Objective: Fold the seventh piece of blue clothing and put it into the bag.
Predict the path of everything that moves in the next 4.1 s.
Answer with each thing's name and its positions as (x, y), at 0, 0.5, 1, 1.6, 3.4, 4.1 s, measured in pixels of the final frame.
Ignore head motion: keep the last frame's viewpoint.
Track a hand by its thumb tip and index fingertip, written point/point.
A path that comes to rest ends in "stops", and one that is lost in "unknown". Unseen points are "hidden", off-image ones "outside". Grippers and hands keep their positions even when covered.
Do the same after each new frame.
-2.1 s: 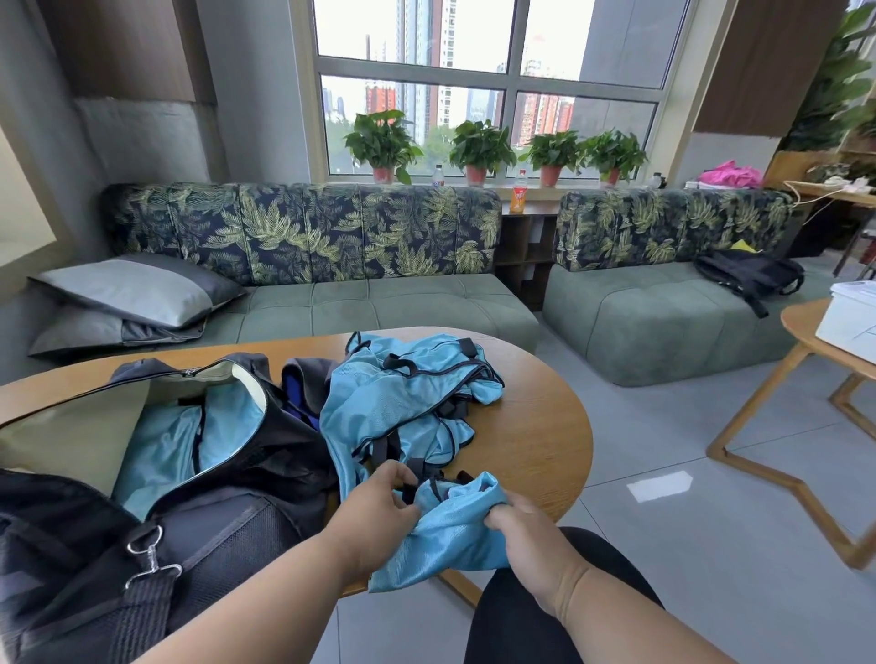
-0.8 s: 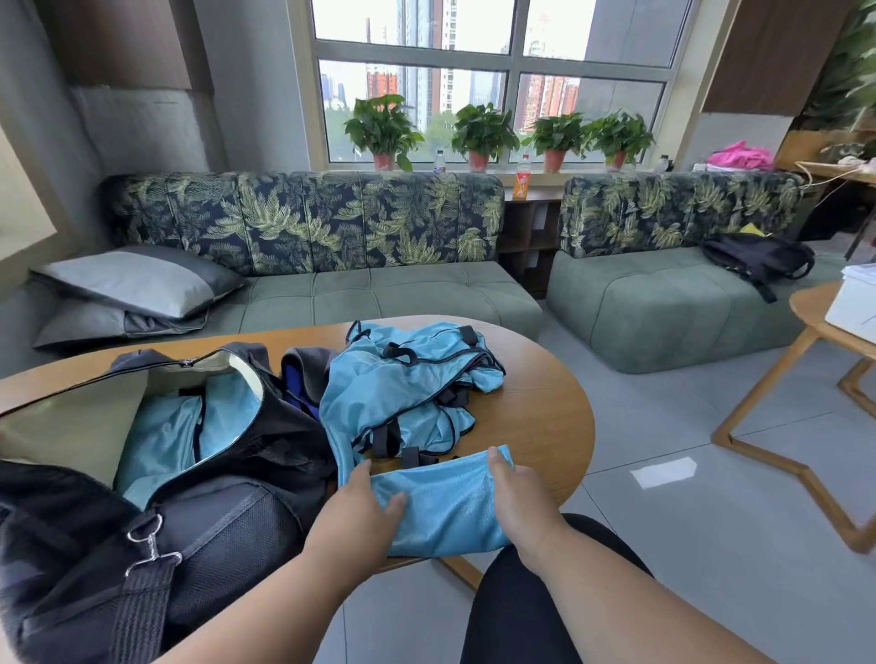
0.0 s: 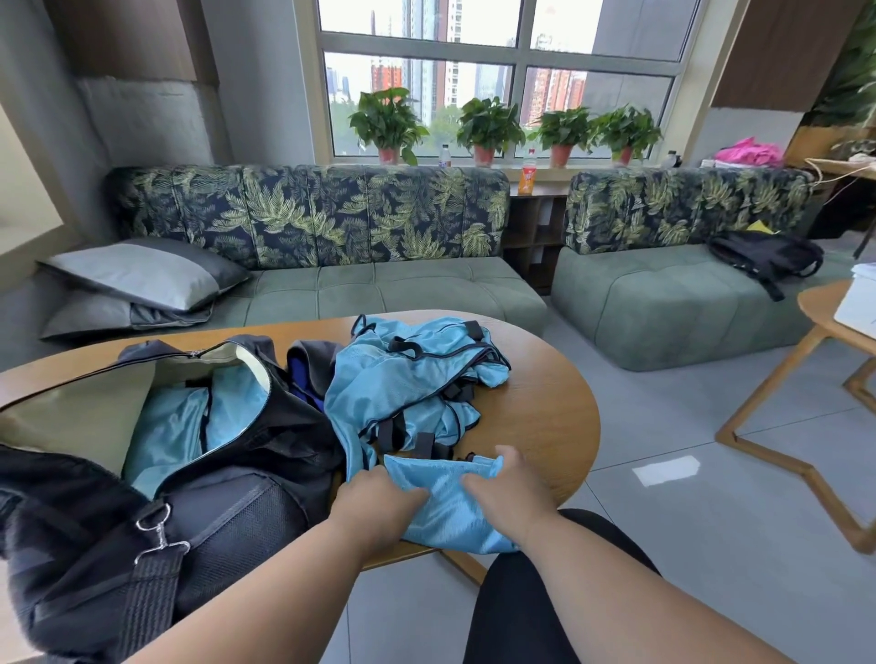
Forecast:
light blue vest with black trim: (446, 502) (441, 504) (435, 501) (404, 527) (132, 430) (141, 466)
black duffel bag: (164, 490) (164, 490) (164, 490) (164, 490) (120, 489) (102, 492)
left hand: (421, 486)/(400, 495) (411, 459)/(400, 457) (404, 466)/(388, 442) (395, 486)/(403, 449) outside/(12, 370) outside/(14, 377)
right hand: (465, 473)/(494, 445) (486, 479)/(487, 477) (480, 490)/(477, 480) (390, 522)/(406, 451) (157, 376)/(177, 395) (107, 429)/(119, 413)

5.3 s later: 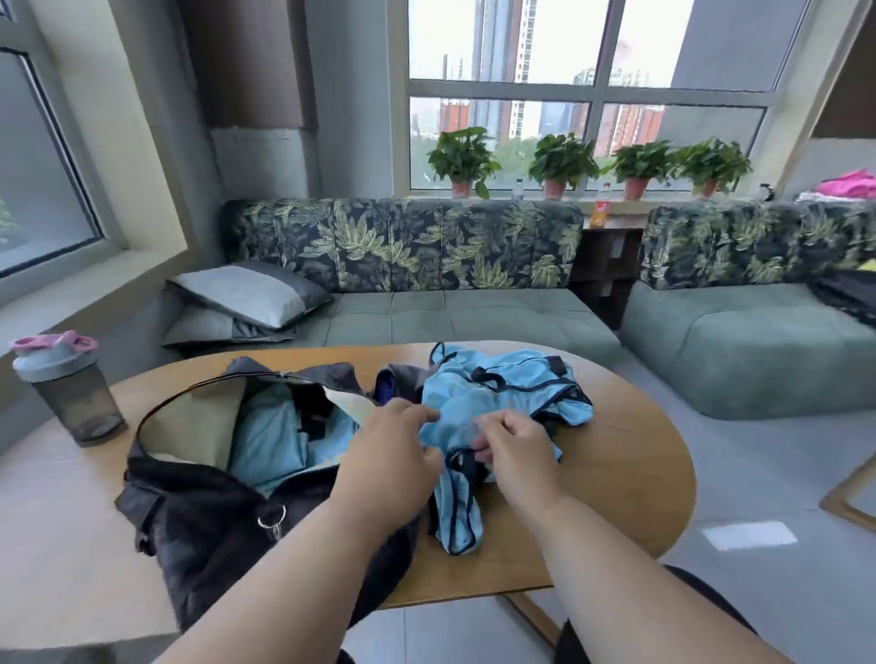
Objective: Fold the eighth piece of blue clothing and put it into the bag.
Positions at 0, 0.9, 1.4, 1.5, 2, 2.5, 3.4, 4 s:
light blue vest with black trim: (463, 424) (456, 428) (440, 469) (437, 469) (432, 477) (443, 437) (398, 546) (413, 562)
crumpled light blue vest: hidden (524, 452) (544, 457) (543, 458) (532, 486) (517, 523) hidden hidden
left hand: (426, 445)/(436, 411) (404, 496)/(410, 470) (379, 505)/(420, 452) (376, 513)/(426, 458) (464, 528)/(440, 470) (365, 419)/(391, 410) (393, 430)/(428, 445) (406, 448)/(436, 446)
right hand: (481, 424)/(477, 440) (492, 482)/(504, 460) (486, 491)/(527, 425) (483, 501)/(507, 441) (466, 468)/(443, 432) (495, 434)/(574, 350) (431, 493)/(434, 484) (416, 465)/(412, 478)

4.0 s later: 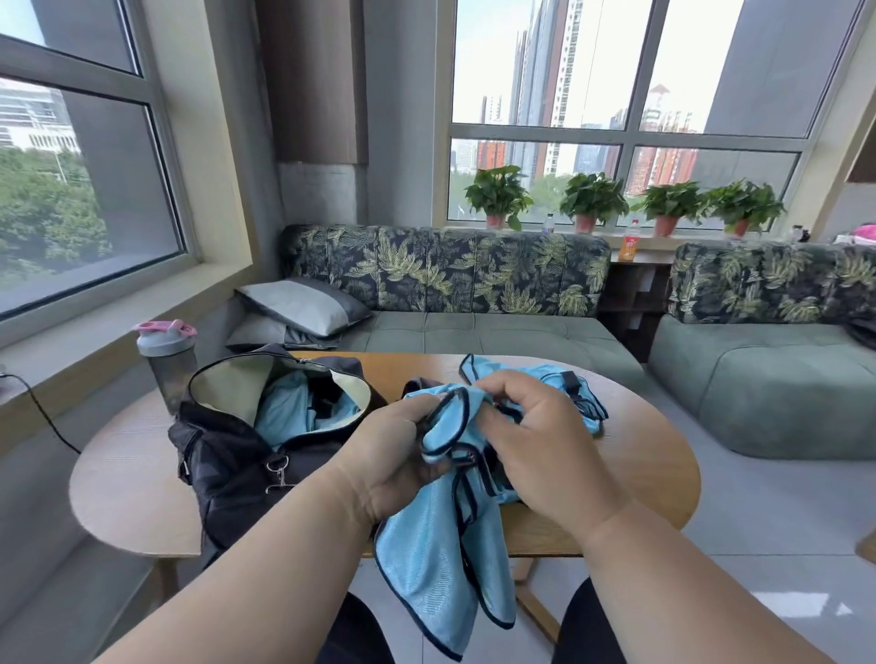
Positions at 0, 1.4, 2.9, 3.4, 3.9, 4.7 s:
light blue vest with black trim: (445, 513) (461, 453) (455, 499) (464, 487) (458, 468) (471, 456)
left hand: (450, 403)/(472, 406) (384, 465)/(394, 457) (396, 389)/(430, 382) (430, 471)/(459, 379) (425, 372)/(432, 384) (386, 374)/(410, 383)
right hand: (461, 400)/(458, 407) (538, 272)/(565, 279) (426, 425)/(430, 383) (475, 379)/(475, 391) (476, 381)/(480, 385) (565, 371)/(566, 359)

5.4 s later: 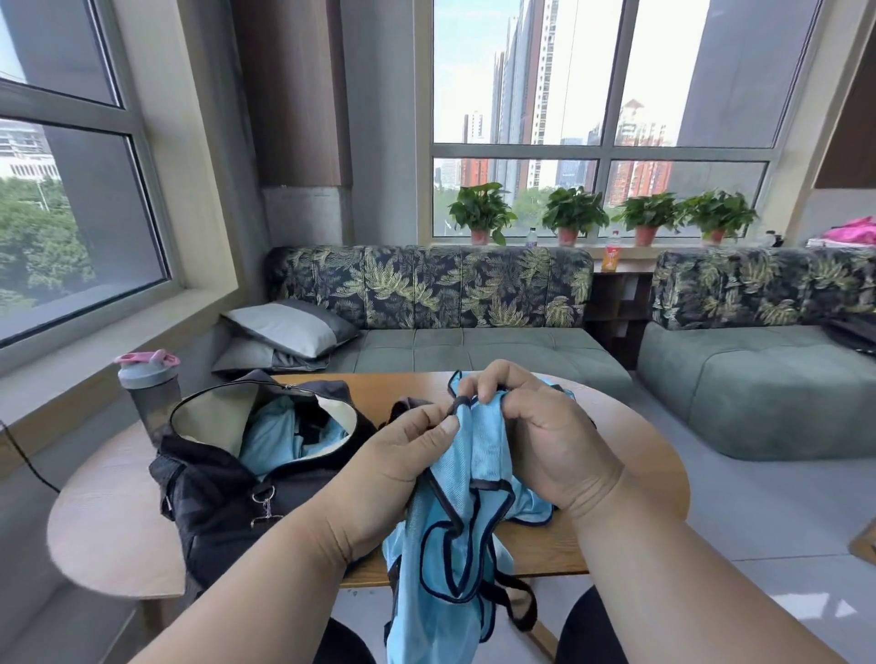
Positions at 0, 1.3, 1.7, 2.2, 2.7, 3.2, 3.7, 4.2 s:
light blue vest with black trim: (452, 520) (425, 505) (426, 520) (442, 519) (424, 529) (435, 528) stops
left hand: (459, 419)/(478, 418) (395, 382)/(411, 397) (402, 394)/(417, 407) (416, 414)/(423, 423) (414, 394)/(418, 415) (417, 419)/(439, 419) (411, 435)/(444, 426) (412, 413)/(434, 432)
right hand: (489, 422)/(484, 404) (436, 432)/(412, 402) (421, 454)/(433, 457) (448, 406)/(436, 410) (420, 467)/(420, 438) (435, 445)/(428, 435) (459, 414)/(441, 429) (454, 414)/(439, 425)

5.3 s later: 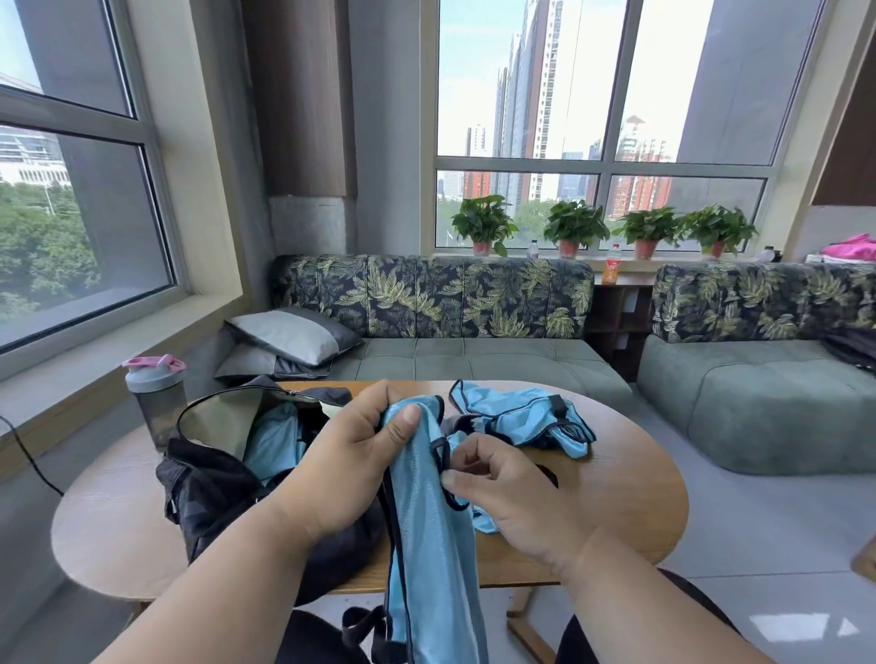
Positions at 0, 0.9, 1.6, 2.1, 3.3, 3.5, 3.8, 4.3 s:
light blue vest with black trim: (431, 527) (424, 523) (432, 489) (441, 473) (457, 476) (454, 485) (444, 502) (434, 499)
left hand: (420, 407)/(427, 423) (336, 367)/(331, 397) (337, 323)/(334, 352) (339, 312)/(347, 337) (426, 424)/(456, 436) (416, 408)/(443, 411) (417, 407)/(437, 414) (410, 400)/(434, 411)
right hand: (441, 477)/(448, 476) (474, 502)/(487, 501) (503, 473)/(506, 465) (472, 433)/(491, 426) (477, 385)/(465, 364) (507, 387)/(482, 387) (512, 413)/(475, 420) (461, 470)/(445, 456)

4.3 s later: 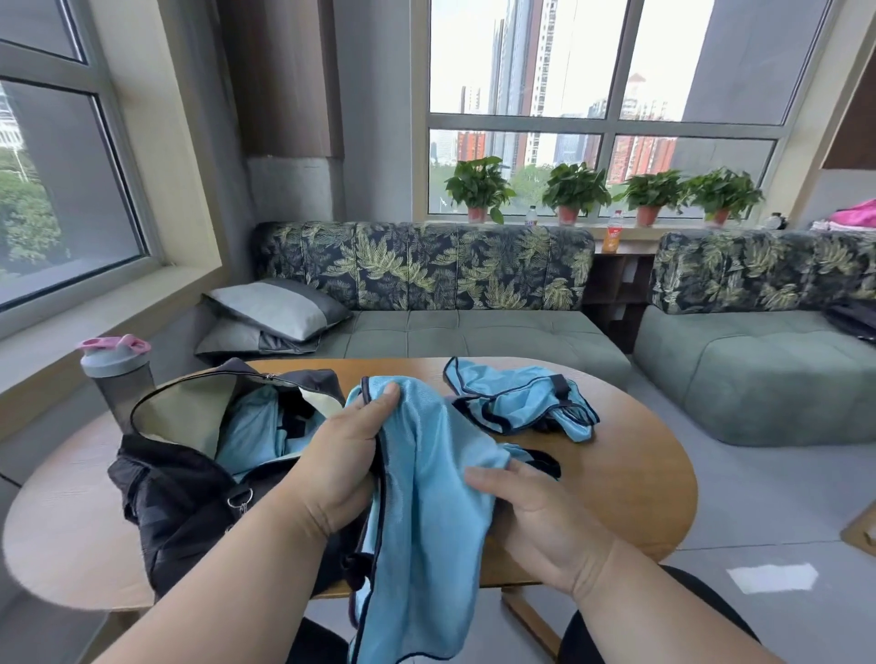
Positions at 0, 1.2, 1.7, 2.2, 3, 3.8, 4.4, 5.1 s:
light blue vest with black trim: (427, 507) (486, 477) (448, 503) (480, 515) (595, 373) (578, 533) (596, 546) (604, 507)
left hand: (399, 392)/(426, 403) (411, 411)/(452, 423) (396, 402)/(427, 412) (414, 408)/(416, 420) (528, 325)/(535, 296) (513, 573)/(514, 579) (515, 573)/(520, 576) (548, 439)/(528, 421)
right hand: (457, 475)/(439, 455) (524, 369)/(487, 376) (508, 447)/(481, 432) (545, 455)/(528, 438) (660, 282)/(641, 270) (651, 627)/(641, 581) (705, 616)/(701, 621) (664, 469)/(665, 483)

